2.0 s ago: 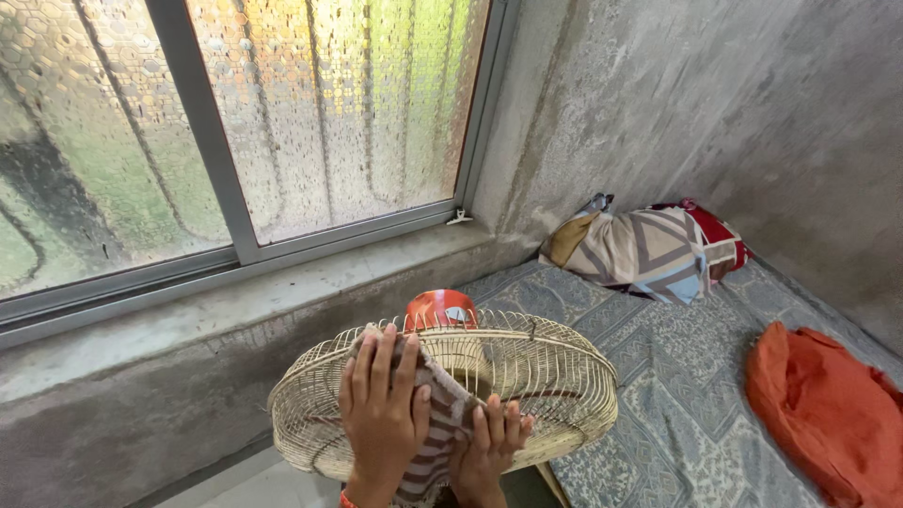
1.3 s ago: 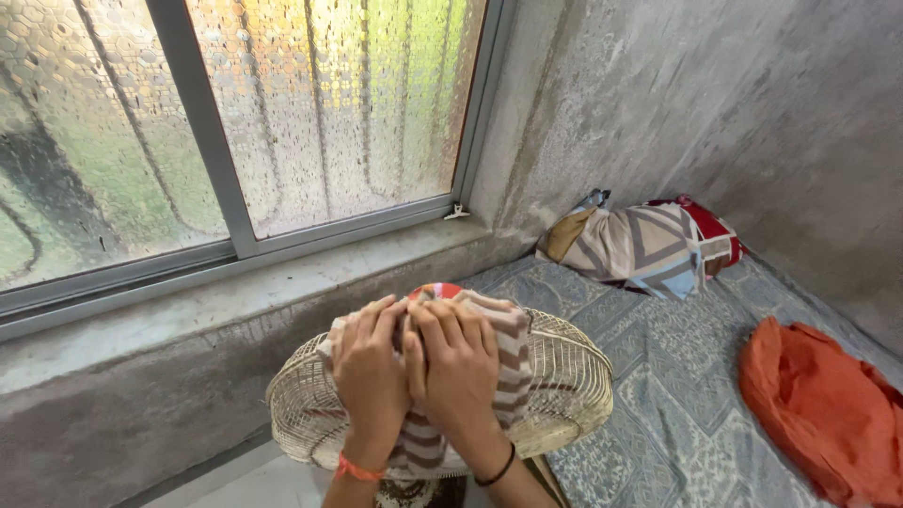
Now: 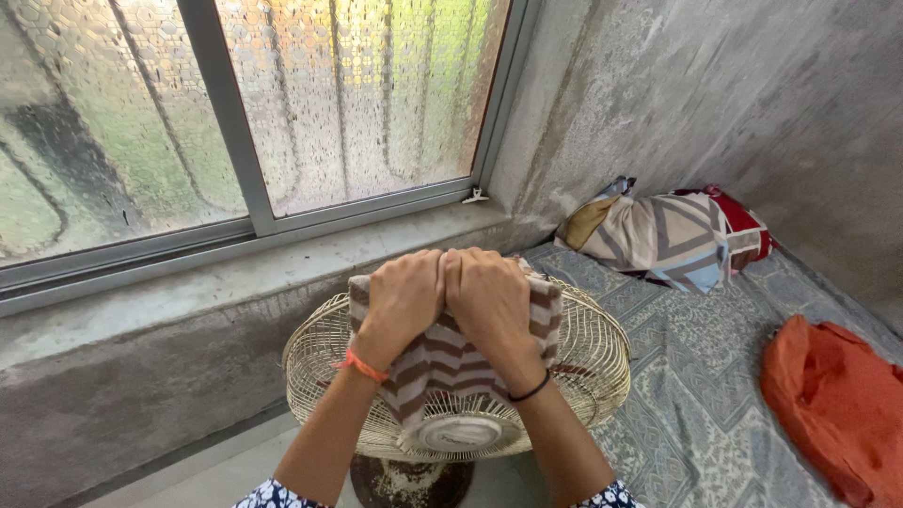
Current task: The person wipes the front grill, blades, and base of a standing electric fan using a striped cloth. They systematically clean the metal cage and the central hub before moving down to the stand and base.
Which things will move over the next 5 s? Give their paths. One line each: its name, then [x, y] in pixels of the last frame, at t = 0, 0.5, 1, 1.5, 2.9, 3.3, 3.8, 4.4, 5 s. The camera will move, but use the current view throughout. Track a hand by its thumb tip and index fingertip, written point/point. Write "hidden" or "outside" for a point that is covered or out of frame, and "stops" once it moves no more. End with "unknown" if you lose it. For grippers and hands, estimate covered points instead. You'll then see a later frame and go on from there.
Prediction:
brown and white striped cloth: [451, 346] [448, 316] [453, 354] [452, 343] [478, 371] [463, 369] [469, 320] [473, 321] [455, 445]
left hand: [444, 261]/[438, 266] [435, 232]/[429, 239] [443, 391]/[429, 359] [442, 360]/[430, 322] [461, 335]/[443, 299] [459, 416]/[451, 380] [466, 351]/[465, 315] [466, 332]/[453, 293] [455, 441]/[449, 414]
right hand: [451, 252]/[456, 262] [442, 223]/[458, 233] [447, 377]/[449, 342] [434, 355]/[438, 316] [461, 300]/[471, 312] [466, 396]/[468, 365] [472, 340]/[481, 300] [477, 323]/[477, 288] [448, 440]/[453, 422]

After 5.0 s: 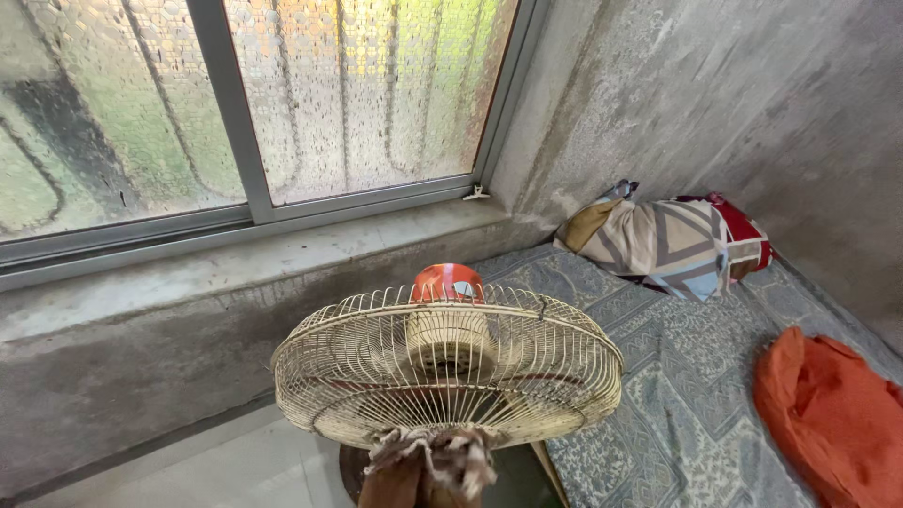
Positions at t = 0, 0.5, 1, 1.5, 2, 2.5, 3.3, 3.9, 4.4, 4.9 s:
brown and white striped cloth: [432, 456] [423, 328] [447, 395] [439, 454] [411, 324] [432, 374] [395, 319] [399, 318] [408, 356] [387, 326]
left hand: [432, 452]/[426, 424] [424, 357]/[415, 327] [428, 435]/[430, 406] [428, 462]/[425, 436] [419, 303]/[404, 275] [411, 419]/[413, 391] [395, 273]/[389, 266] [396, 363]/[396, 321] [375, 405]/[360, 369] [349, 253]/[355, 243]
right hand: [424, 451]/[431, 431] [425, 354]/[427, 327] [426, 440]/[446, 405] [423, 478]/[436, 449] [416, 298]/[428, 257] [410, 418]/[428, 380] [396, 263]/[404, 267] [400, 375]/[407, 331] [420, 419]/[422, 383] [390, 256]/[400, 260]

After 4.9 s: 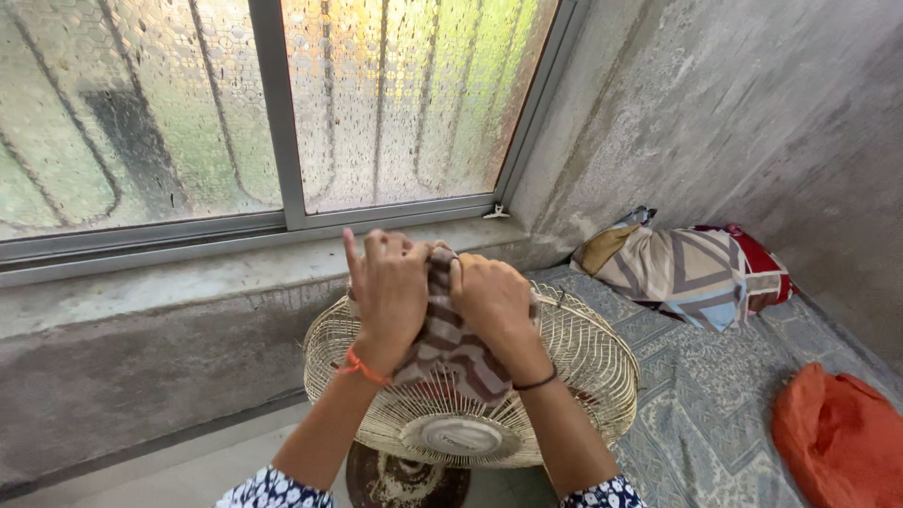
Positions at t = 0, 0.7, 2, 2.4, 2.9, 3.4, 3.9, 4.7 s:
brown and white striped cloth: [446, 332] [439, 367] [478, 472] [598, 405] [538, 475] [601, 445] [576, 430] [484, 401]
left hand: [420, 257]/[426, 250] [428, 407]/[426, 374] [496, 490]/[503, 464] [614, 421]/[628, 403] [518, 480]/[526, 461] [599, 467]/[622, 443] [560, 447]/[566, 419] [471, 412]/[476, 382]
right hand: [457, 265]/[463, 271] [425, 416]/[438, 380] [478, 473]/[482, 457] [619, 423]/[654, 403] [528, 479]/[542, 449] [604, 451]/[644, 434] [571, 457]/[605, 435] [469, 415]/[478, 388]

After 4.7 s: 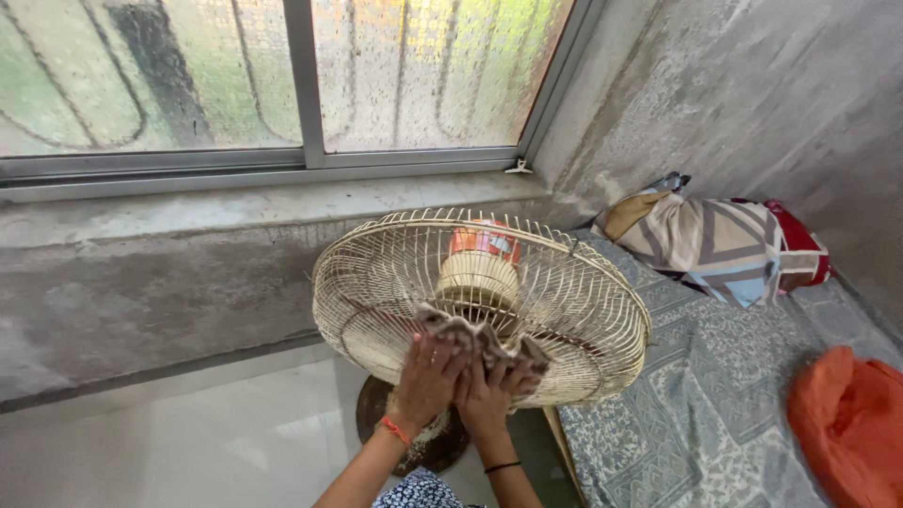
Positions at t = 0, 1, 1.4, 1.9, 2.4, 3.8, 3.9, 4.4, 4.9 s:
brown and white striped cloth: [480, 353] [466, 343] [468, 308] [474, 372] [478, 372] [465, 281] [465, 308] [472, 346] [446, 267]
left hand: [465, 362]/[471, 332] [453, 348]/[434, 314] [458, 248]/[455, 229] [464, 394]/[474, 370] [462, 384]/[472, 362] [430, 305]/[421, 268] [432, 328]/[422, 292] [425, 344]/[425, 328] [434, 264]/[442, 228]
right hand: [465, 367]/[474, 341] [463, 353]/[480, 321] [464, 263]/[472, 237] [465, 397]/[476, 372] [464, 390]/[471, 361] [444, 312]/[458, 280] [442, 342]/[467, 314] [464, 357]/[494, 335] [447, 266]/[457, 234]

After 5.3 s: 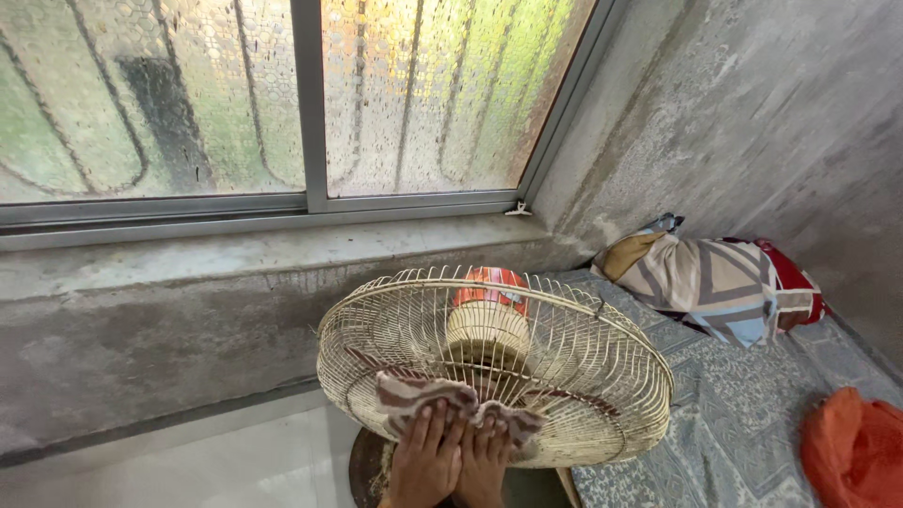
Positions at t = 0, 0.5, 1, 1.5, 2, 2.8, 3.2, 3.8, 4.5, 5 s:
brown and white striped cloth: [454, 412] [482, 309] [480, 343] [478, 357] [487, 314] [437, 350] [431, 341] [431, 366] [442, 360] [481, 404]
left hand: [460, 448]/[460, 412] [499, 269]/[490, 239] [482, 374]/[480, 332] [478, 381]/[458, 336] [491, 315]/[480, 264] [478, 335]/[469, 290] [456, 337]/[461, 296] [487, 375]/[475, 337] [473, 380]/[464, 356] [476, 425]/[455, 417]
right hand: [454, 444]/[472, 412] [481, 289]/[504, 244] [481, 383]/[501, 358] [477, 389]/[507, 358] [494, 322]/[503, 287] [480, 350]/[490, 310] [461, 353]/[479, 318] [495, 398]/[527, 369] [473, 398]/[476, 378] [503, 437]/[503, 434]

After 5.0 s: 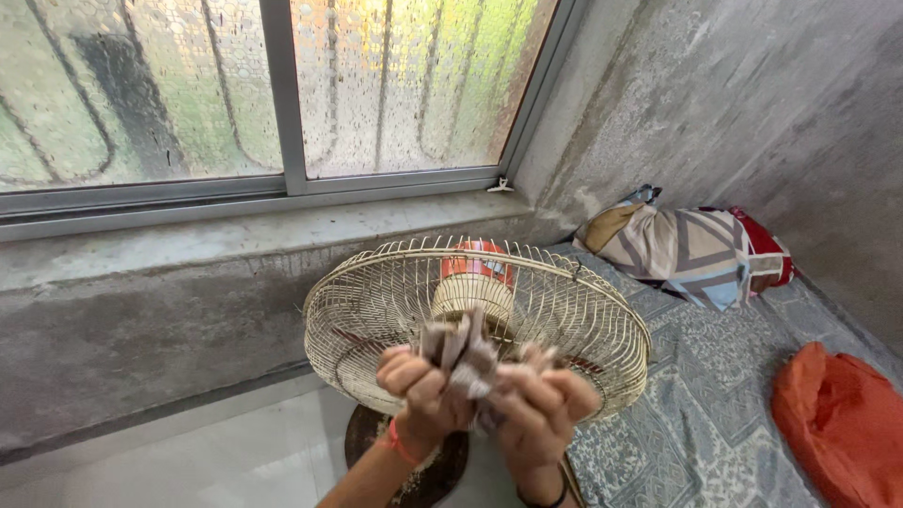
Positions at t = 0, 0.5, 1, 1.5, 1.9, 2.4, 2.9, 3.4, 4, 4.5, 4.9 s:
brown and white striped cloth: [473, 364] [459, 296] [440, 372] [447, 304] [427, 341] [452, 386] [502, 383] [506, 337] [533, 356] [544, 296] [545, 316]
left hand: [467, 384]/[447, 378] [504, 269]/[491, 241] [461, 412]/[462, 386] [484, 295]/[489, 260] [466, 357]/[460, 323] [462, 425]/[463, 384] [527, 371]/[517, 328] [534, 302]/[519, 252] [557, 320]/[540, 272] unknown
right hand: [494, 394]/[494, 393] [510, 275]/[514, 250] [457, 380]/[466, 359] [486, 280]/[496, 242] [466, 360]/[479, 325] [480, 414]/[478, 388] [556, 354]/[548, 339] [549, 305]/[561, 271] [572, 320]/[589, 291] [555, 268]/[587, 242] [564, 291]/[595, 257]

